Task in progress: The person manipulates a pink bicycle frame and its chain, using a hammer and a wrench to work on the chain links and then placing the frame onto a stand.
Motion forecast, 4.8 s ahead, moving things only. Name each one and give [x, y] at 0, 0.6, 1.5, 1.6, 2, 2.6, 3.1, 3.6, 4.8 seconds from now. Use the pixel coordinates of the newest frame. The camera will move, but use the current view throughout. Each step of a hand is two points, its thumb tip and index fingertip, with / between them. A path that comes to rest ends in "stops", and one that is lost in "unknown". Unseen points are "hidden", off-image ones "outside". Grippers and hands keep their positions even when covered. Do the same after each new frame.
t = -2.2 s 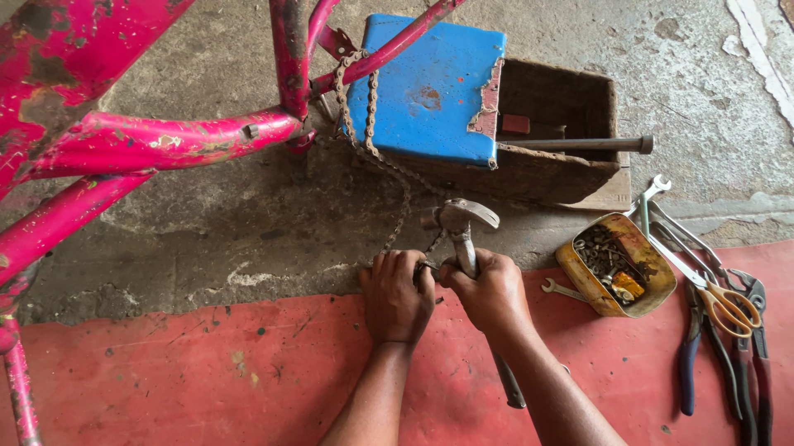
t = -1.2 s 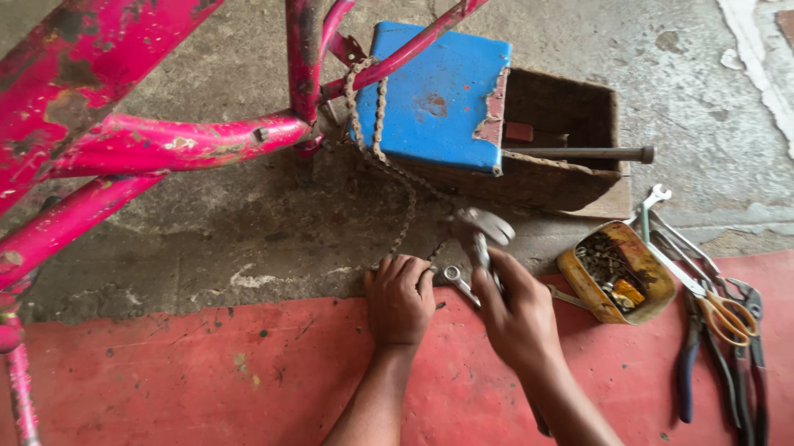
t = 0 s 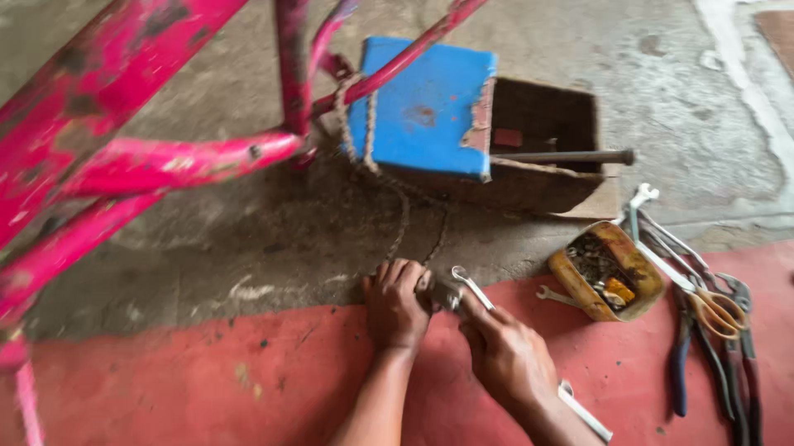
claw hammer with metal handle: [494, 347] [501, 333] [470, 289] [471, 290] [494, 344] [511, 322] [513, 324] [551, 329] [551, 329]
bicycle chain: [392, 186] [396, 189] [395, 187] [394, 185] [394, 189] [396, 190] [388, 189] [438, 228] [435, 117]
long ring wrench: [527, 353] [500, 356] stops
left hand: [425, 275]/[418, 277] [423, 273]/[421, 274] [422, 275]/[422, 271] [423, 275]/[423, 273] [420, 276]/[422, 274] [427, 277]/[420, 269] [415, 279]/[411, 272] [434, 309]/[423, 300] [403, 258]/[385, 209]
right hand: [462, 325]/[461, 292] [463, 310]/[476, 304] [431, 273]/[446, 264] [435, 274]/[448, 263] [466, 326]/[470, 306] [490, 307]/[498, 292] [474, 296]/[475, 261] [519, 246]/[513, 233] [481, 265]/[442, 216]

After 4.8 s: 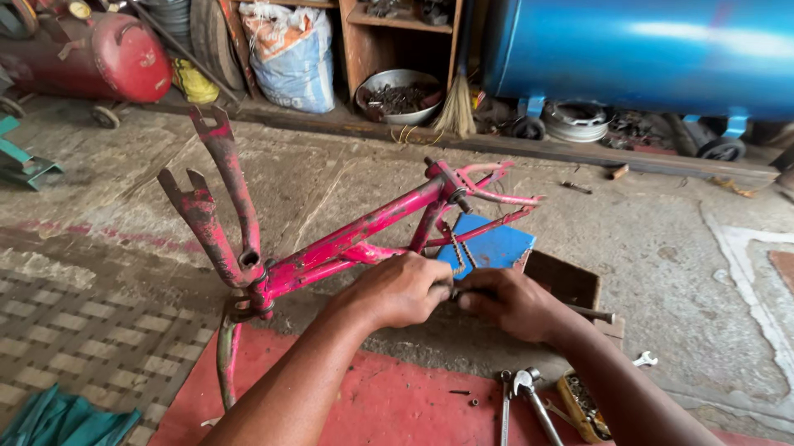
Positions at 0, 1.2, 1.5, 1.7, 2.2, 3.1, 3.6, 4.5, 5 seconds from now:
bicycle chain: [457, 266] [486, 285] [483, 281] [490, 281] [479, 294] [433, 303] [437, 297] [439, 296] [438, 290]
left hand: [444, 292]/[442, 284] [458, 301]/[451, 290] [470, 308]/[466, 296] [482, 315]/[478, 302] [471, 355]/[465, 346] [439, 384]/[443, 385] [445, 373]/[444, 367] [442, 360]/[439, 350] [446, 363]/[447, 356]
right hand: [463, 302]/[457, 291] [518, 271]/[505, 261] [591, 320]/[581, 303] [615, 356]/[606, 344] [608, 364]/[604, 365] [599, 366]/[609, 359] [528, 386]/[529, 372] [465, 367]/[465, 362] [465, 373]/[464, 357]

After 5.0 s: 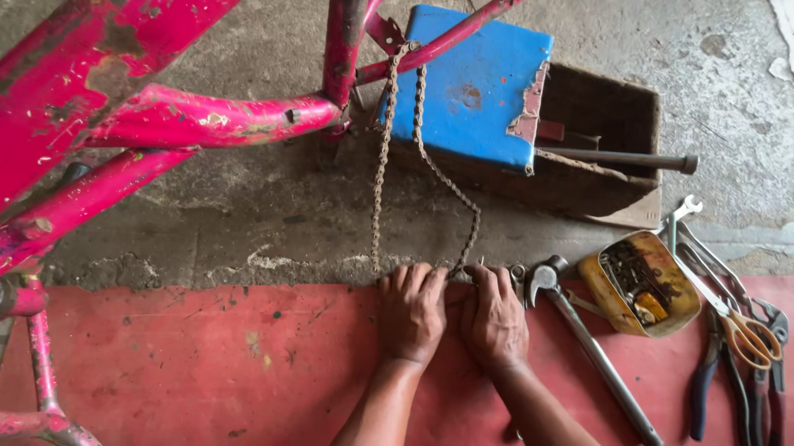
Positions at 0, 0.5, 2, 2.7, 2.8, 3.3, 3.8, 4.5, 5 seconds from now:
claw hammer with metal handle: [591, 347] [591, 347] [591, 347] [524, 334] [529, 344] [523, 344] [581, 347] [667, 423] outside
bicycle chain: [419, 167] [428, 173] [421, 167] [423, 172] [419, 171] [418, 174] [423, 174] [409, 156] [505, 168]
left hand: [443, 286]/[444, 273] [445, 285]/[444, 273] [448, 287]/[450, 278] [445, 282]/[446, 281] [443, 282]/[445, 280] [444, 280]/[442, 275] [449, 284]/[441, 271] [433, 279]/[429, 268] [513, 288]/[509, 250]
right hand: [473, 295]/[471, 271] [480, 281]/[472, 265] [484, 290]/[484, 264] [505, 327]/[510, 306] [506, 333]/[506, 309] [496, 329]/[497, 309] [557, 316]/[567, 299] [520, 288]/[513, 259] [590, 347]/[563, 260]

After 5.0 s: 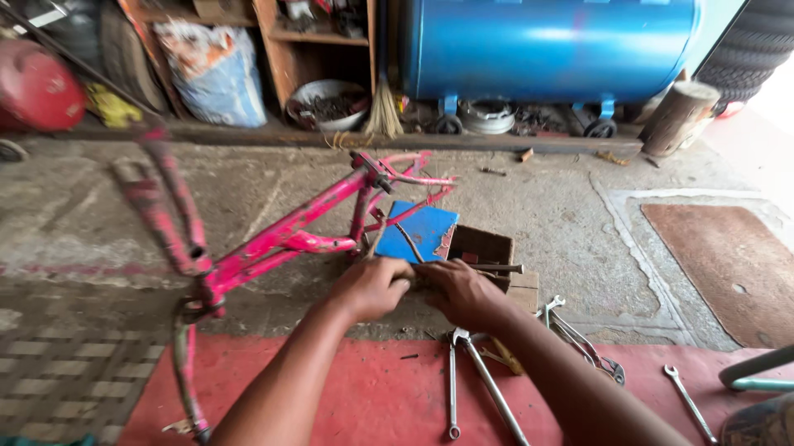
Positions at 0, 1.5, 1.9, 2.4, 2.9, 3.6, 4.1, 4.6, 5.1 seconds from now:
bicycle chain: [399, 242] [389, 217] [403, 214] [397, 198] [394, 190] [412, 195] [446, 160] [434, 184] [137, 387]
left hand: [406, 283]/[408, 274] [370, 232]/[374, 232] [395, 218]/[396, 219] [397, 201]/[394, 201] [392, 192]/[391, 191] [357, 153]/[366, 156] [451, 113]/[475, 114] [91, 126]/[170, 165] [219, 339]/[221, 273]
right hand: [426, 297]/[418, 270] [395, 234]/[400, 230] [412, 220]/[409, 221] [407, 210]/[409, 207] [403, 200]/[404, 198] [461, 199]/[456, 201] [406, 196]/[429, 157] [451, 87]/[447, 61] outside

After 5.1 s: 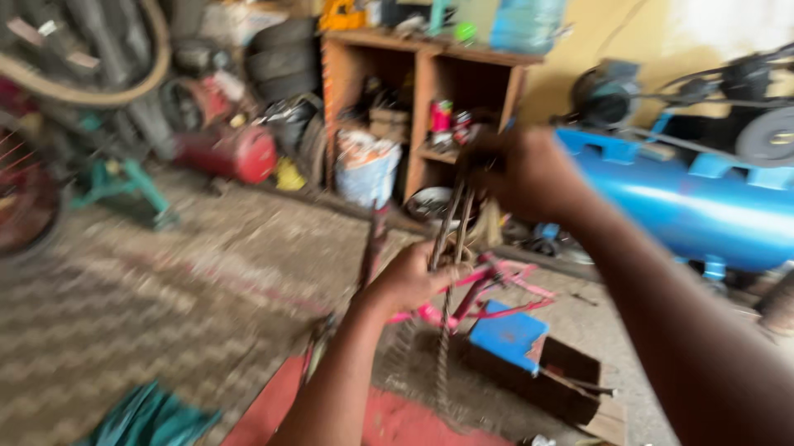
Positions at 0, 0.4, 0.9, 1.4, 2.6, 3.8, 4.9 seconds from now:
bicycle chain: [449, 273] [277, 247] outside hidden hidden hidden hidden
pink bicycle frame: [428, 307] [428, 307] [428, 307] [428, 307] [431, 277] [463, 258] [464, 260]
left hand: [467, 273]/[462, 255] [281, 257]/[280, 263] [188, 386]/[174, 395] [345, 274]/[338, 266] [408, 206]/[389, 212] [386, 195]/[379, 208] [379, 201]/[380, 220]
right hand: [473, 177]/[464, 163] [363, 199]/[343, 173] [249, 277]/[246, 254] [422, 248]/[422, 230] [519, 260]/[511, 271] [562, 231]/[552, 248] [452, 267]/[459, 239]

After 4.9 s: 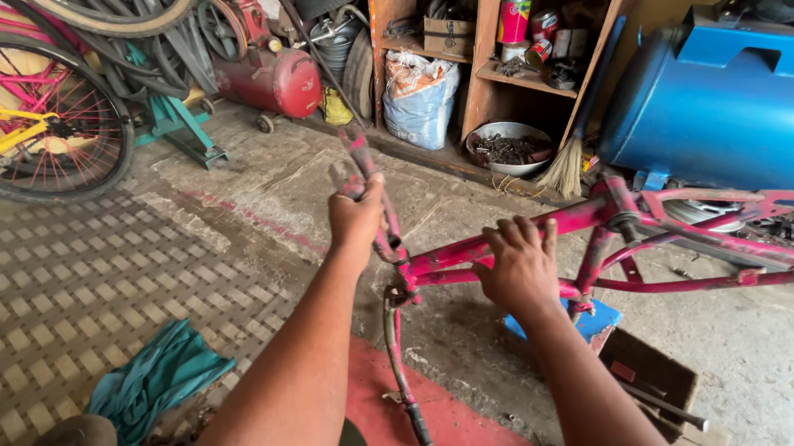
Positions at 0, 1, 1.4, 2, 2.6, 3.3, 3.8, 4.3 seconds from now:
pink bicycle frame: [496, 248] [496, 256] [504, 257] [504, 260] [499, 257] [489, 261] [489, 264] [492, 258]
left hand: [381, 178]/[381, 203] [369, 170]/[341, 137] [379, 169]/[364, 129] [379, 168]/[357, 134] [386, 136]/[330, 107] [372, 168]/[340, 135] [370, 183]/[305, 159] [366, 176]/[305, 141]
right hand: [476, 266]/[489, 228] [352, 222]/[373, 179] [355, 214]/[375, 176] [350, 217]/[370, 189] [359, 203]/[375, 191] [342, 235]/[365, 196] [352, 264]/[347, 219] [355, 254]/[357, 236]

